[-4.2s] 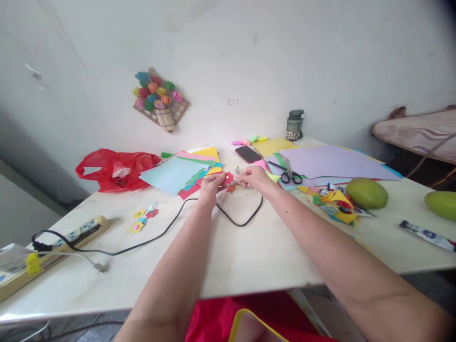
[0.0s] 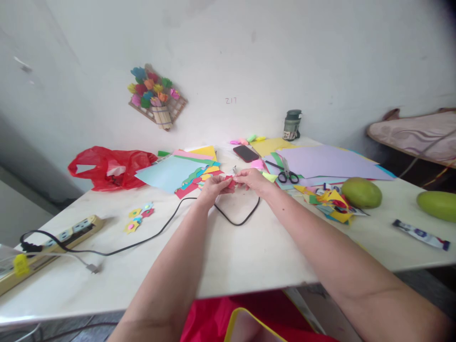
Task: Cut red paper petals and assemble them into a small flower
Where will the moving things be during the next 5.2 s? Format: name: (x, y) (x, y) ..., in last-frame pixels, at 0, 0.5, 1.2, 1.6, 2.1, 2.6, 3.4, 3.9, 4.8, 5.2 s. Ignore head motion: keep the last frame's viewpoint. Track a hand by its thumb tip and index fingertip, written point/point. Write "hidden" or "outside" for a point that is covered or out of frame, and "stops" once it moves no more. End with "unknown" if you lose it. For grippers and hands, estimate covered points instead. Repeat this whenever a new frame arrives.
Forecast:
small red paper flower with pale center: (232, 180) (229, 179) (227, 177) (228, 177) (235, 176) (231, 174) (227, 176) (226, 177) (223, 174) (223, 173)
left hand: (234, 179)/(231, 184) (231, 177)/(230, 183) (216, 168)/(220, 174) (213, 166)/(214, 172) (202, 164)/(201, 169) (224, 178)/(223, 175) (225, 180)/(221, 182) (224, 179)/(220, 183) (221, 178)/(218, 178) (221, 177)/(218, 177)
right hand: (233, 179)/(234, 180) (234, 180)/(235, 181) (235, 179)/(236, 180) (235, 179)/(237, 180) (240, 176)/(242, 177) (237, 173)/(239, 176) (236, 174)/(237, 178) (248, 153)/(253, 164) (241, 168)/(247, 176) (232, 183)/(238, 184)

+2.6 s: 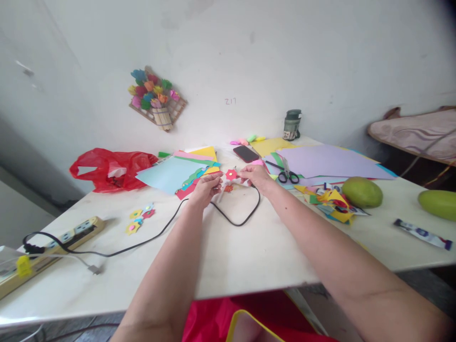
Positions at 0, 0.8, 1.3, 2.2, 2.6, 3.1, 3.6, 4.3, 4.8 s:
left hand: (224, 178)/(223, 175) (225, 180)/(221, 183) (224, 179)/(220, 183) (221, 178)/(218, 179) (221, 178)/(218, 178) (223, 179)/(220, 181) (225, 181)/(222, 182) (228, 183)/(225, 185) (229, 183)/(226, 185)
right hand: (237, 174)/(240, 176) (236, 175)/(237, 178) (248, 154)/(253, 164) (241, 169)/(247, 177) (232, 184)/(238, 185) (237, 193)/(240, 192) (231, 179)/(233, 181) stops

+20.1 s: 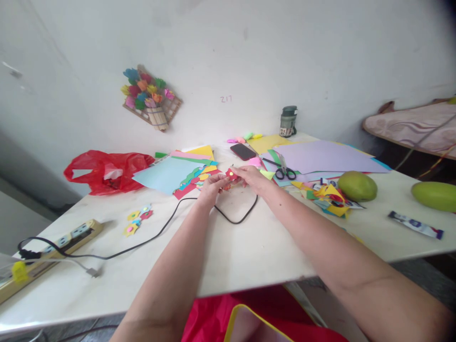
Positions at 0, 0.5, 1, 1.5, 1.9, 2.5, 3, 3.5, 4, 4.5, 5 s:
right hand: (228, 168)/(232, 176) (227, 172)/(234, 176) (229, 170)/(234, 174) (229, 171)/(233, 176) (228, 174)/(235, 177) (229, 173)/(232, 175) (227, 176)/(236, 180) (230, 175)/(234, 178) (230, 178)/(235, 181) (229, 171)/(232, 178) (228, 177)/(234, 179)

